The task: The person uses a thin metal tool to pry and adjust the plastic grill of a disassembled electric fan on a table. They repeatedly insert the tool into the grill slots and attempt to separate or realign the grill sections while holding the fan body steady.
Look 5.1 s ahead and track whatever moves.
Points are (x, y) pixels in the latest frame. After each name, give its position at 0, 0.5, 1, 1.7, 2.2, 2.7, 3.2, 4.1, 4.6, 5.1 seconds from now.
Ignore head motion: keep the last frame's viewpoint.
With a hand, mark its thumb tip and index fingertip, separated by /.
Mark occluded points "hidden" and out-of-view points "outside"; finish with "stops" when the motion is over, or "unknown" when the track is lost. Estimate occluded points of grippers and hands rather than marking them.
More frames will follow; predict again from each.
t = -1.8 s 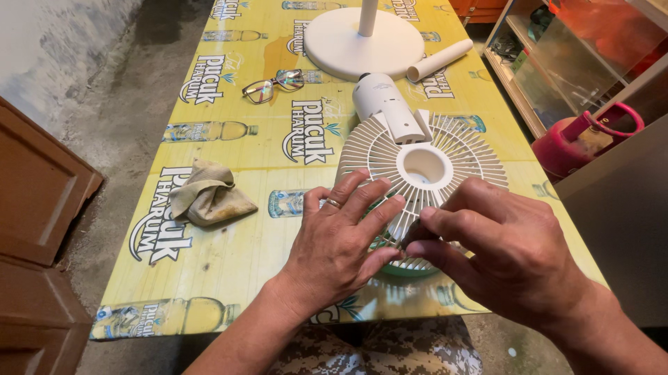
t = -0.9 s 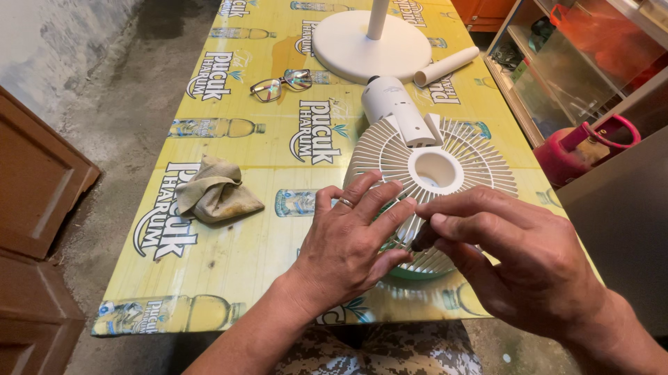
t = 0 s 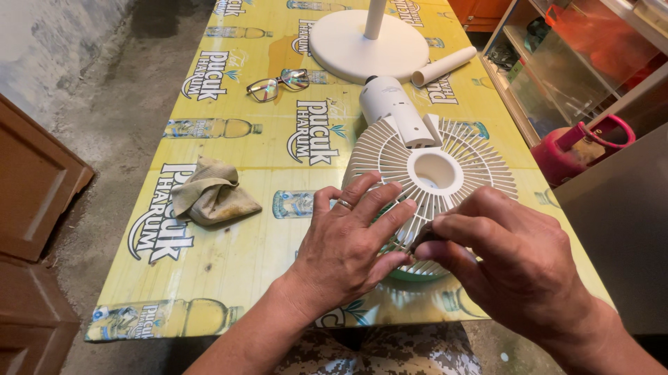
dark-handled screwdriver: (423, 239) (421, 239) (423, 238) (420, 241) (421, 239) (420, 240) (420, 241) (422, 238) (424, 237) (464, 241)
right hand: (420, 249)/(434, 216) (436, 251)/(451, 233) (421, 248)/(442, 225) (438, 252)/(450, 230) (419, 252)/(435, 220) (430, 256)/(446, 232) (431, 252)/(443, 224) (419, 248)/(449, 230) (421, 248)/(452, 228) (469, 247)/(514, 215)

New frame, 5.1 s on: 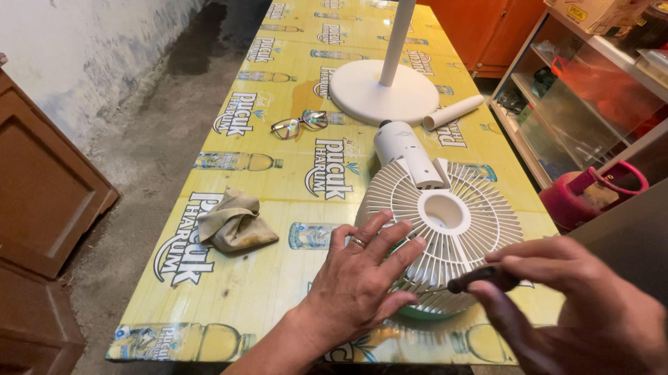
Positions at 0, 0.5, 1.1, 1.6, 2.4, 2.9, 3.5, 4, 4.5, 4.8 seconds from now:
white and green fan head: (438, 222) (437, 225) (447, 232) (439, 240) (429, 239) (424, 238) (424, 238) (424, 238) (421, 229) (415, 211)
dark-handled screwdriver: (470, 280) (558, 283) (536, 303) hidden hidden hidden hidden hidden (544, 299) (544, 339)
left hand: (410, 303)/(420, 243) (348, 215)/(344, 196) (368, 222)/(364, 210) (360, 196)/(379, 199) (361, 138)/(359, 138) (359, 136)/(359, 134) (512, 172)/(506, 179) (520, 211)/(511, 214) (422, 240)/(417, 228) (380, 180)/(381, 176)
right hand: (474, 286)/(516, 258) (563, 215)/(534, 227) (511, 242)/(502, 255) (498, 284)/(496, 282) unknown

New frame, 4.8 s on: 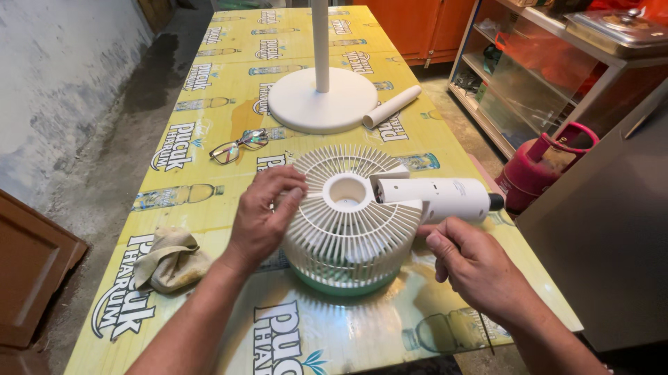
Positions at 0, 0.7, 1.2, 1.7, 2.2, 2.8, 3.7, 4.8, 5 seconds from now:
white and green fan head: (357, 215) (338, 219) (341, 218) (335, 220) (337, 219) stops
dark-handled screwdriver: (483, 323) (472, 321) hidden hidden hidden hidden hidden (413, 270) (411, 274)
left hand: (299, 194)/(301, 189) (335, 276)/(314, 230) (339, 290)/(337, 231) (340, 295)/(327, 235) (337, 284)/(325, 238) (306, 281)/(323, 241) (360, 298)/(357, 303) (343, 285)/(351, 284) (345, 286)/(352, 285)
right hand: (428, 235)/(422, 246) (439, 255)/(439, 266) (467, 228)/(456, 229) (445, 245)/(435, 238) (413, 247)/(407, 241) (403, 284)/(405, 280) (367, 301)/(358, 277) (443, 263)/(477, 243) (436, 272)/(476, 254)

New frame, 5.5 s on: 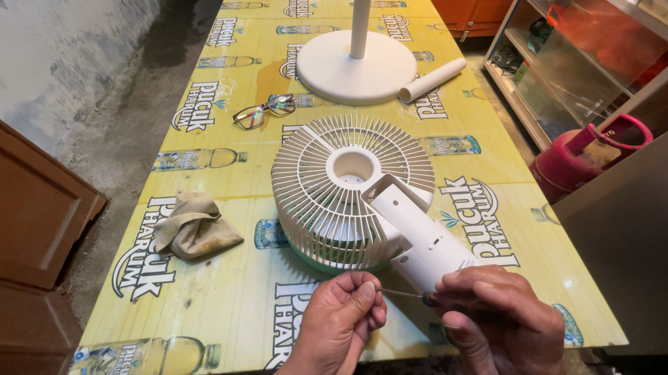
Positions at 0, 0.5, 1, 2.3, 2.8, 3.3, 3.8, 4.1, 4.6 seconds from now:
dark-handled screwdriver: (432, 299) (434, 308) (435, 293) (407, 268) (406, 268) (405, 267) (393, 247) (387, 230) (382, 227)
left hand: (372, 286)/(376, 287) (374, 285)/(383, 276) (365, 282)/(382, 272) (368, 284)/(380, 271) (369, 285)/(379, 272) (370, 287)/(380, 272) (375, 292)/(381, 275) (359, 296)/(345, 273) (374, 268)/(340, 219)
right hand: (447, 315)/(492, 282) (446, 332)/(491, 300) (446, 312)/(497, 273) (406, 285)/(426, 245) (400, 283)/(422, 247) (398, 282)/(417, 241) (386, 262)/(392, 220) (393, 249)/(378, 192) (387, 246)/(377, 196)

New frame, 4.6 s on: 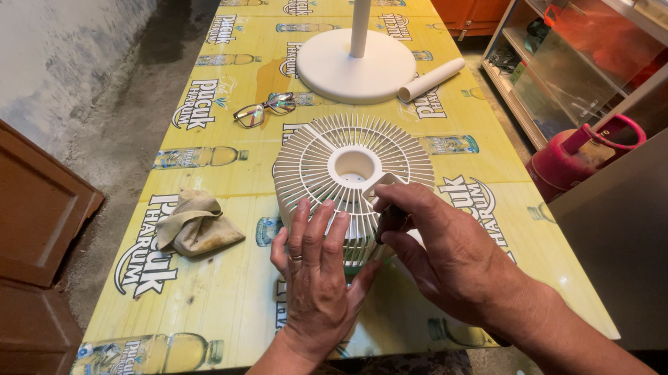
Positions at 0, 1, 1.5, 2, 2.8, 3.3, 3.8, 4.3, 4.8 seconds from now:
left hand: (377, 265)/(344, 216) (364, 274)/(353, 219) (367, 270)/(350, 218) (367, 269)/(351, 218) (368, 265)/(350, 216) stops
right hand: (391, 243)/(382, 193) (399, 234)/(393, 205) (397, 241)/(399, 213) (396, 248)/(400, 222) (398, 249)/(402, 222) (395, 241)/(395, 222) (387, 241)/(391, 216) (397, 242)/(396, 216) (394, 237)/(397, 220)

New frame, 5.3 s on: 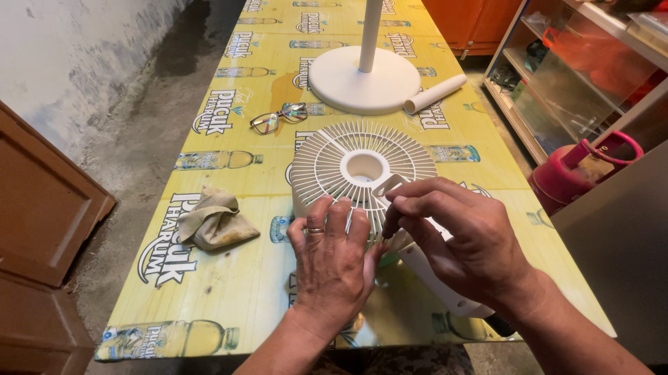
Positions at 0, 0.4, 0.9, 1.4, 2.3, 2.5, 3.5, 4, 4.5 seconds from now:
white and green fan head: (368, 196) (369, 203) (369, 206) (374, 177) (378, 173) (377, 173) (375, 173) (378, 175) (371, 172)
dark-handled screwdriver: (391, 221) (393, 229) (393, 231) (396, 188) (398, 187) (397, 187) (396, 187) (399, 189) (395, 185)
left hand: (379, 249)/(364, 212) (382, 253)/(366, 220) (382, 251)/(364, 216) (384, 216)/(368, 182) (388, 214)/(370, 184) (387, 214)/(370, 184) (385, 215)/(370, 183) (388, 216)/(371, 184) (382, 214)/(366, 181)
right hand: (400, 221)/(403, 207) (401, 228)/(406, 213) (398, 224)/(408, 211) (405, 182)/(403, 170) (401, 181)/(404, 166) (403, 181)/(408, 166) (406, 179)/(408, 168) (405, 182)/(408, 168) (404, 183)/(405, 161)

